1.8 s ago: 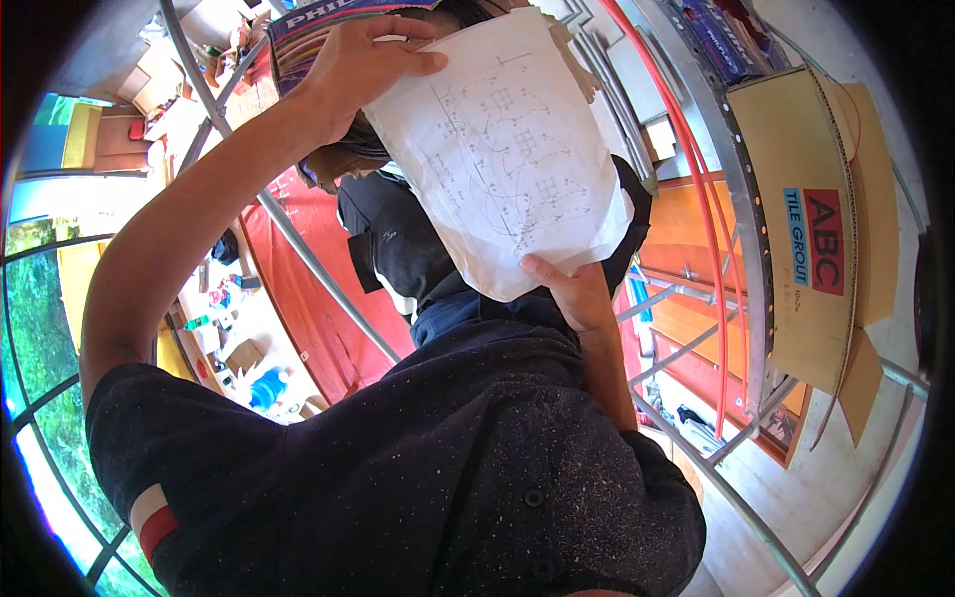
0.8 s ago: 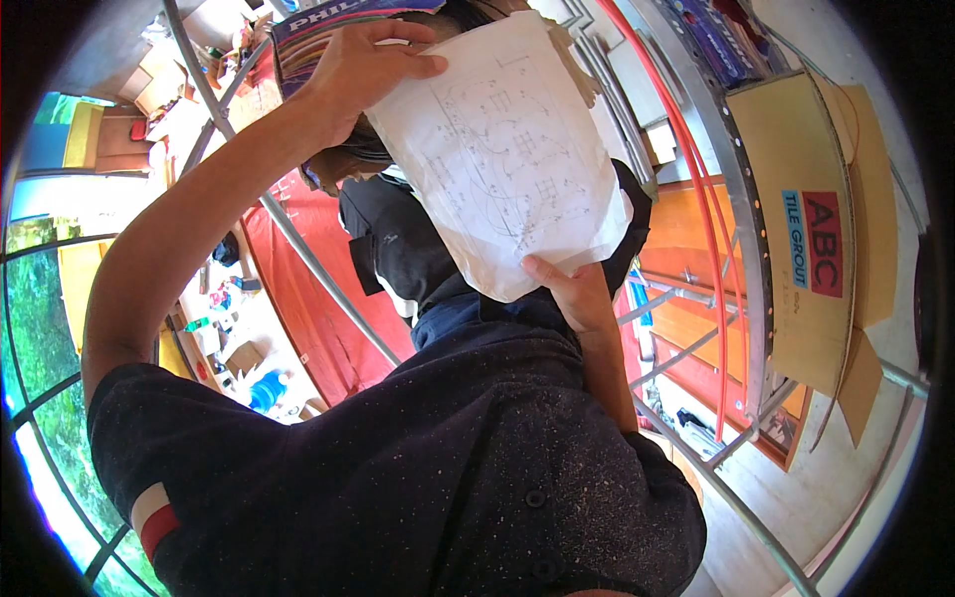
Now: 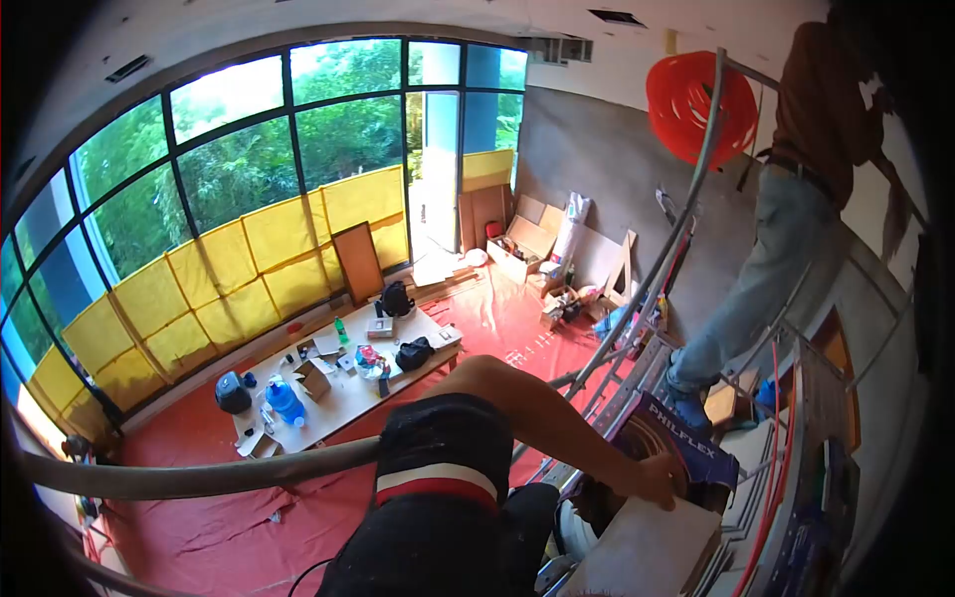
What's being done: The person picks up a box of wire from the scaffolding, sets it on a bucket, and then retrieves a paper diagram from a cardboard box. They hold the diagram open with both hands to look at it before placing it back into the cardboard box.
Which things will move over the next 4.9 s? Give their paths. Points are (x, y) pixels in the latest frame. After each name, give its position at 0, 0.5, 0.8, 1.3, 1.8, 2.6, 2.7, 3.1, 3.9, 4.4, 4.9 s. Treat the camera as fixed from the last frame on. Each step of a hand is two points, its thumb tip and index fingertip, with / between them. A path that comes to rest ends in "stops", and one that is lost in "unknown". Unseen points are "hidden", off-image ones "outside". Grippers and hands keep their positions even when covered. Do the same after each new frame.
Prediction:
right hand: (585, 565)/(589, 561) (575, 501)/(579, 498) (573, 509)/(576, 508) (572, 512)/(574, 511) (573, 518)/(574, 517) outside stops

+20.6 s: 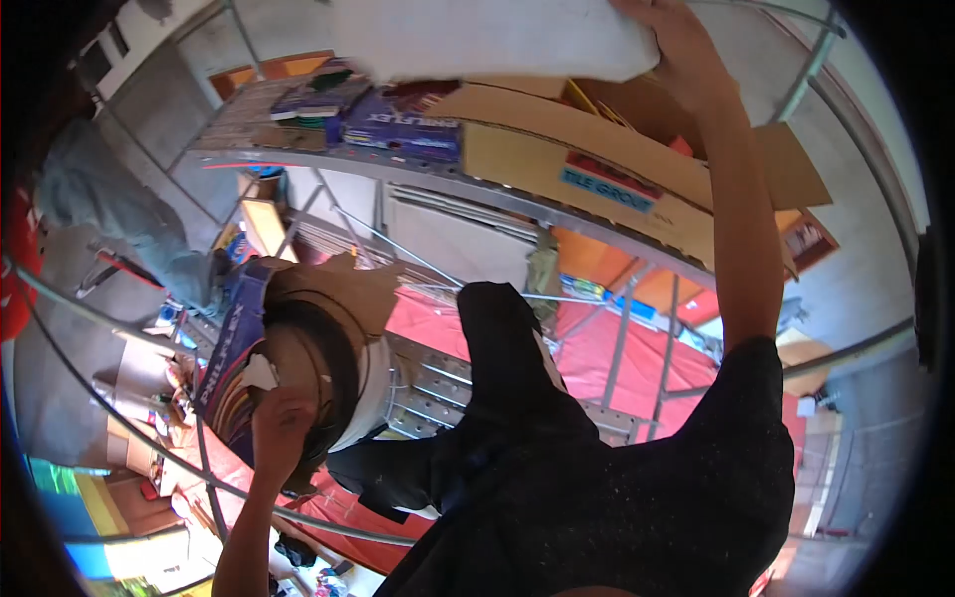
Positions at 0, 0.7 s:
white paper wiring diagram: (492, 36) (703, 103)
right hand: (611, 0)/outside (732, 92)/(730, 90)

